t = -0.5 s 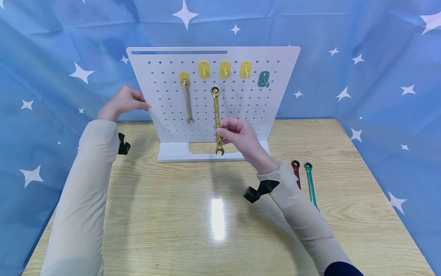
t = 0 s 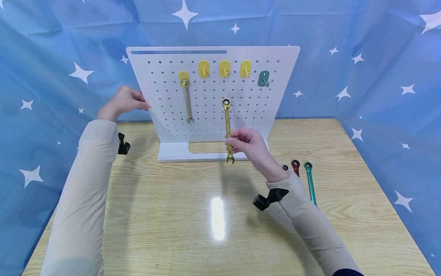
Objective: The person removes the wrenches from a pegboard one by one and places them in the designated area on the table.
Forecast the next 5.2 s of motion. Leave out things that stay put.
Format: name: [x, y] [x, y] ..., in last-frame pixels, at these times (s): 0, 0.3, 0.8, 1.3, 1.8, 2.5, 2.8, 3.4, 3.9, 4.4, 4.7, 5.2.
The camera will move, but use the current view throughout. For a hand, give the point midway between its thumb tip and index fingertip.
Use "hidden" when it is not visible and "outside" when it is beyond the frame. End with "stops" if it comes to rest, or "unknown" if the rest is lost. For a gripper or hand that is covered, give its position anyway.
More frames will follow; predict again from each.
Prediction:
gold combination wrench: [228, 130] [235, 135] [247, 143] [258, 151] [273, 159] [297, 172] [308, 177] [318, 185] [323, 187] stops
right hand: [233, 140] [240, 145] [251, 151] [263, 158] [278, 167] [301, 178] [311, 183] [323, 191] [329, 192] [332, 193] stops

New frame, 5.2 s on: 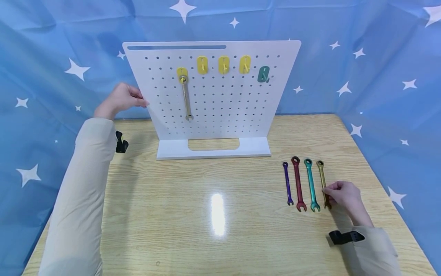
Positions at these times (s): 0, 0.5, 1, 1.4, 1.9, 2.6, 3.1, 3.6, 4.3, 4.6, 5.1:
right hand: [333, 193] [324, 175] [304, 158] [285, 147] [261, 134] [224, 113] [202, 102] [193, 95] stops

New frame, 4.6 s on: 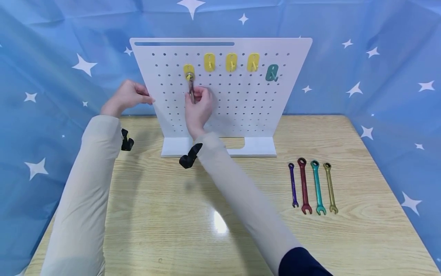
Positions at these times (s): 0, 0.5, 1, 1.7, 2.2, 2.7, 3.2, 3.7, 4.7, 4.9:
silver combination wrench: [192, 94] [192, 93] [193, 93] [192, 93] [190, 95] [188, 104] [194, 111] [194, 102] [234, 127] [242, 131]
right hand: [195, 90] [197, 91] [197, 92] [197, 92] [195, 94] [193, 102] [197, 106] [197, 97] [238, 122] [247, 127]

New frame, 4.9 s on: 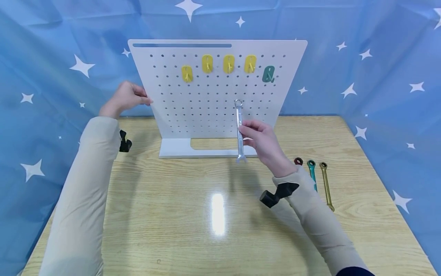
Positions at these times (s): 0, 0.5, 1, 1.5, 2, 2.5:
silver combination wrench: [240, 131] [261, 143] [283, 155] [313, 168] hidden hidden
right hand: [244, 127] [266, 138] [288, 149] [318, 163] unknown

